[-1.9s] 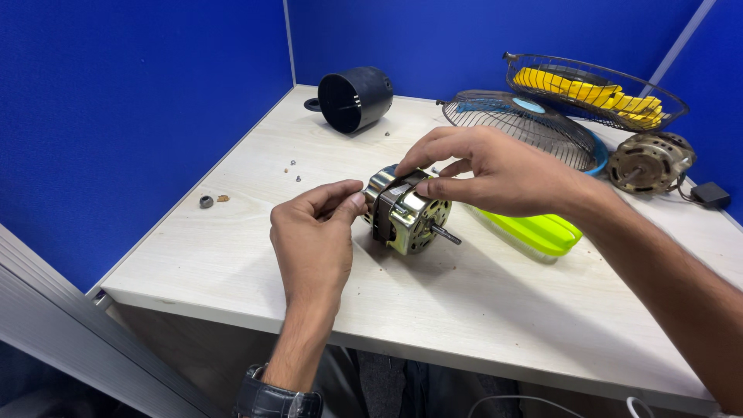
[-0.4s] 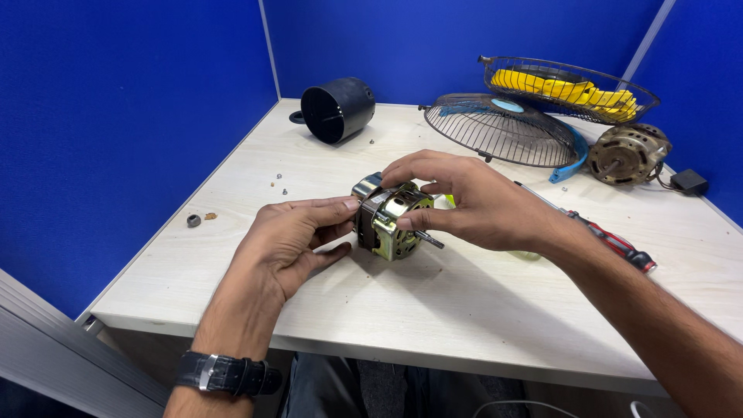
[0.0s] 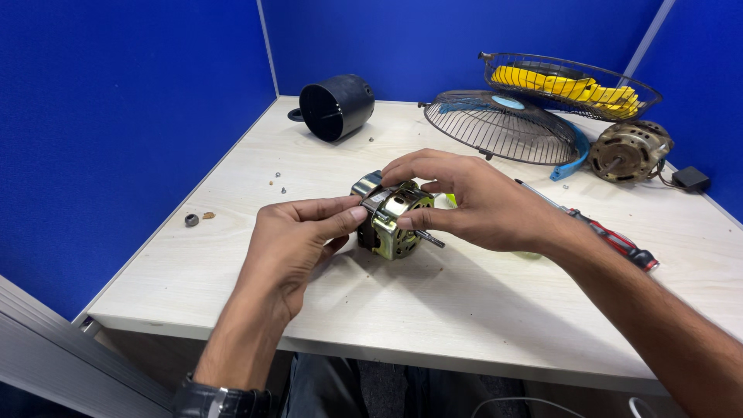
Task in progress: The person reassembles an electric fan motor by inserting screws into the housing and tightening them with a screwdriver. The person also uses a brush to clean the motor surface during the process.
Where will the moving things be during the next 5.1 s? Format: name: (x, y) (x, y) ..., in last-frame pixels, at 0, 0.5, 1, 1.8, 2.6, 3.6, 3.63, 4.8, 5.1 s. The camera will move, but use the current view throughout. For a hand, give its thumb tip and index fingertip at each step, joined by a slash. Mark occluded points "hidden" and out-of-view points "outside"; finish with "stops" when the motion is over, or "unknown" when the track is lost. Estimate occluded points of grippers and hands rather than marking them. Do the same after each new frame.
red and black screwdriver: (599, 231) (599, 231) (581, 223) (496, 271) (487, 270) stops
left hand: (361, 218)/(360, 213) (407, 230)/(365, 205) (406, 233)/(366, 206) (398, 234)/(364, 203) (402, 234)/(369, 203) stops
right hand: (402, 227)/(381, 184) (486, 185)/(486, 138) (585, 251)/(607, 234) (527, 304)/(519, 269) (511, 311)/(539, 274) (523, 292)/(525, 282) (521, 294)/(527, 279) (531, 296)/(538, 290) (520, 310)/(547, 281)

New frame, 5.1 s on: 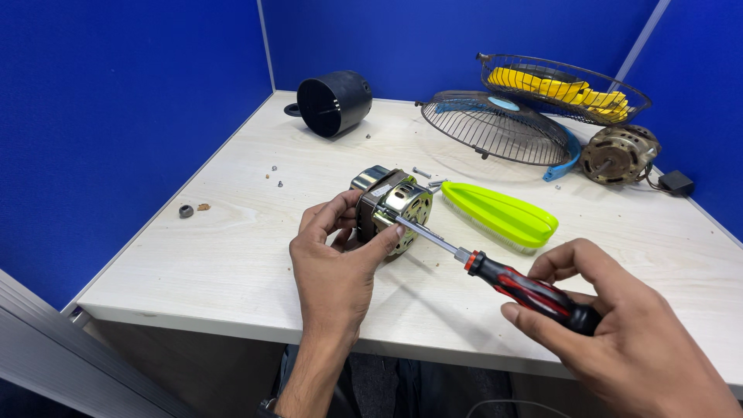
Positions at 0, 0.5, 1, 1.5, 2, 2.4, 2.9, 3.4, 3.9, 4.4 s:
right hand: (515, 309)/(542, 281) (525, 305)/(539, 285) (527, 304)/(538, 289) (526, 308)/(537, 310) (542, 302)/(541, 305) (529, 306)/(542, 305) (534, 294)/(540, 301) (516, 300)/(530, 280) (524, 313)/(549, 278) (544, 291)/(540, 286)

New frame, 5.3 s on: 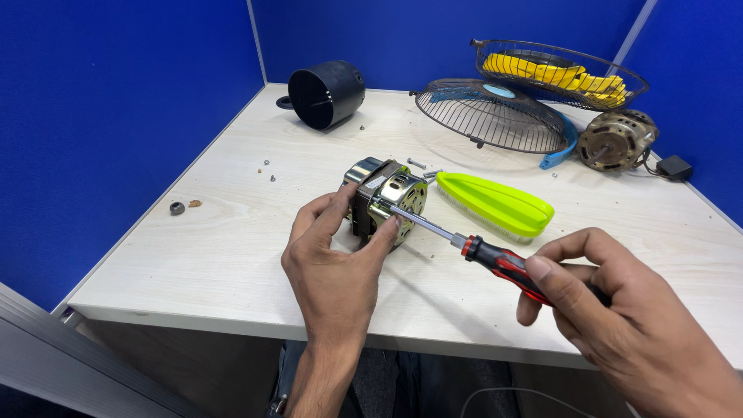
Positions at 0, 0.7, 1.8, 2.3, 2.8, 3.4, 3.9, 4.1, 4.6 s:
right hand: (538, 270)/(537, 264) (531, 300)/(552, 264) (556, 267)/(541, 271) (551, 267)/(541, 269) (555, 267)/(534, 267) (537, 273)/(540, 263) (526, 287)/(537, 263) (541, 276)/(539, 270) (534, 284)/(539, 266)

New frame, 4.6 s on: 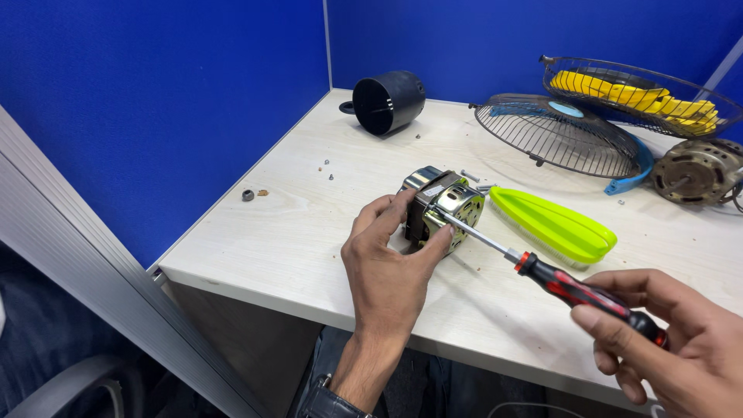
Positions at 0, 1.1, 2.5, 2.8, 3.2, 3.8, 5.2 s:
right hand: (593, 312)/(600, 294) (577, 328)/(600, 318) (584, 316)/(591, 300) (624, 279)/(596, 286) (567, 334)/(598, 309) (582, 312)/(596, 300) (584, 309)/(581, 327)

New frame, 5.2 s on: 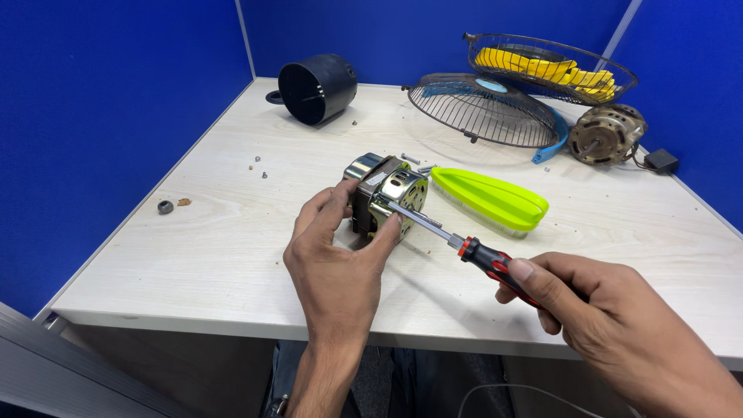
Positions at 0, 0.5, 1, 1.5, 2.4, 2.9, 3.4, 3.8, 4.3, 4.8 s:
right hand: (521, 275)/(520, 292) (534, 270)/(531, 282) (520, 280)/(534, 286) (513, 287)/(524, 269) (536, 275)/(541, 269) (530, 284)/(544, 284) (517, 290)/(537, 279) (532, 283)/(540, 283) (531, 279)/(541, 277) (526, 273)/(541, 286)

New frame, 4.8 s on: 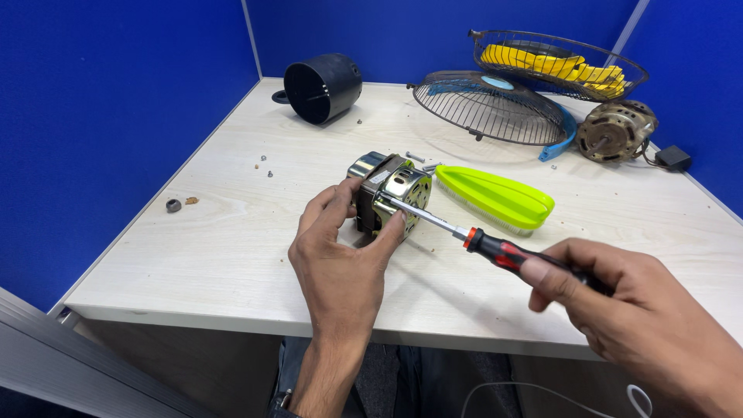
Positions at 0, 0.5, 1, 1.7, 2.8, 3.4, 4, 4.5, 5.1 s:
red and black screwdriver: (489, 246) (492, 242) (488, 250) (483, 253) (484, 243) (478, 252) (473, 260) (468, 258) (468, 256)
left hand: (400, 222)/(364, 186) (401, 222)/(367, 188) (401, 222)/(367, 186) (401, 221)/(358, 189) (401, 219)/(371, 197) (400, 216)/(375, 201) (399, 217)/(373, 195) stops
right hand: (530, 271)/(546, 284) (551, 264)/(550, 278) (536, 271)/(546, 287) (508, 285)/(537, 263) (517, 285)/(543, 269) (499, 288)/(527, 273) (496, 271)/(495, 289) (490, 274)/(502, 297) (498, 277)/(494, 291)

